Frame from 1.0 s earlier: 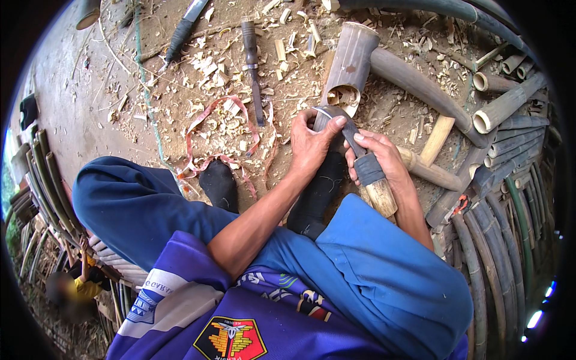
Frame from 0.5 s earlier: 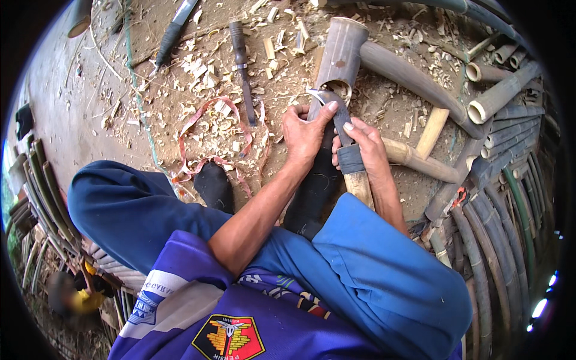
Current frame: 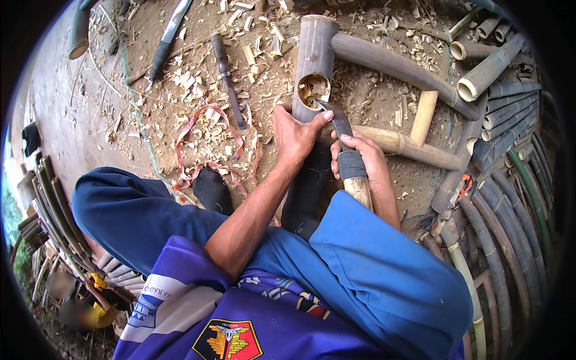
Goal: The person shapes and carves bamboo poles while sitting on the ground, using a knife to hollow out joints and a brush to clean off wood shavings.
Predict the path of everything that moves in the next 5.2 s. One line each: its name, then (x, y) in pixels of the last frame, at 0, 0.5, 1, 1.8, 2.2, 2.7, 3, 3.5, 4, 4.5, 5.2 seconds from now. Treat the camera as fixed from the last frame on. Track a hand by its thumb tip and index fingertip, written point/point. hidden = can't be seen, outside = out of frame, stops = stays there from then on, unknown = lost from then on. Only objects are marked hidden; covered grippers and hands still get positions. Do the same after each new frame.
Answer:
curved knife with wrapped wooden handle: (349, 157) (385, 170) (421, 89) (399, 96) stops
metal chisel: (228, 81) (228, 81) (222, 81) (283, 39) (348, 121) (350, 100) (344, 113) (351, 60) (344, 118) (339, 125) (272, 73)
frayed wooden club mallet: hidden hidden (369, 187) (366, 183) (400, 195) (418, 153) (437, 152) (455, 179) (449, 161) (446, 177) (459, 174)
left hand: (331, 115)/(295, 110) (313, 104)/(281, 98) (225, 53)/(203, 54) (264, 2)/(280, 1) (378, 144)/(370, 128) (377, 116)/(373, 104) (367, 125)/(364, 116) (390, 82)/(373, 76) (361, 135)/(362, 125) (355, 146)/(352, 135) (274, 39)/(279, 44)
right hand: (347, 137)/(335, 136) (372, 139)/(362, 133) (390, 95)/(405, 70) (368, 209)/(384, 193) (371, 234)/(384, 204) (377, 188)/(417, 165) (376, 193)/(424, 170) (417, 190)/(446, 169) (394, 186)/(443, 154) (383, 207)/(425, 182) (407, 200)/(473, 148)

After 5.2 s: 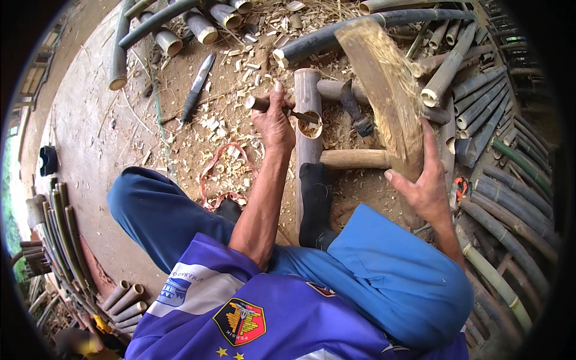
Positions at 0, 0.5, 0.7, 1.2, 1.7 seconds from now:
metal chisel: (281, 110) (289, 123) (287, 124) (297, 124) (307, 123)
frayed wooden club mallet: (394, 108) (265, 70) (258, 71) (241, 101) (267, 87)
left hand: (281, 86)/(283, 91) (297, 104)/(307, 113) (294, 105)/(306, 113) (304, 112)/(301, 102) (328, 107)/(326, 101)
right hand: (392, 173)/(422, 115) (345, 121)/(304, 43) (331, 117)/(291, 42) (338, 120)/(261, 76) (351, 131)/(315, 66)

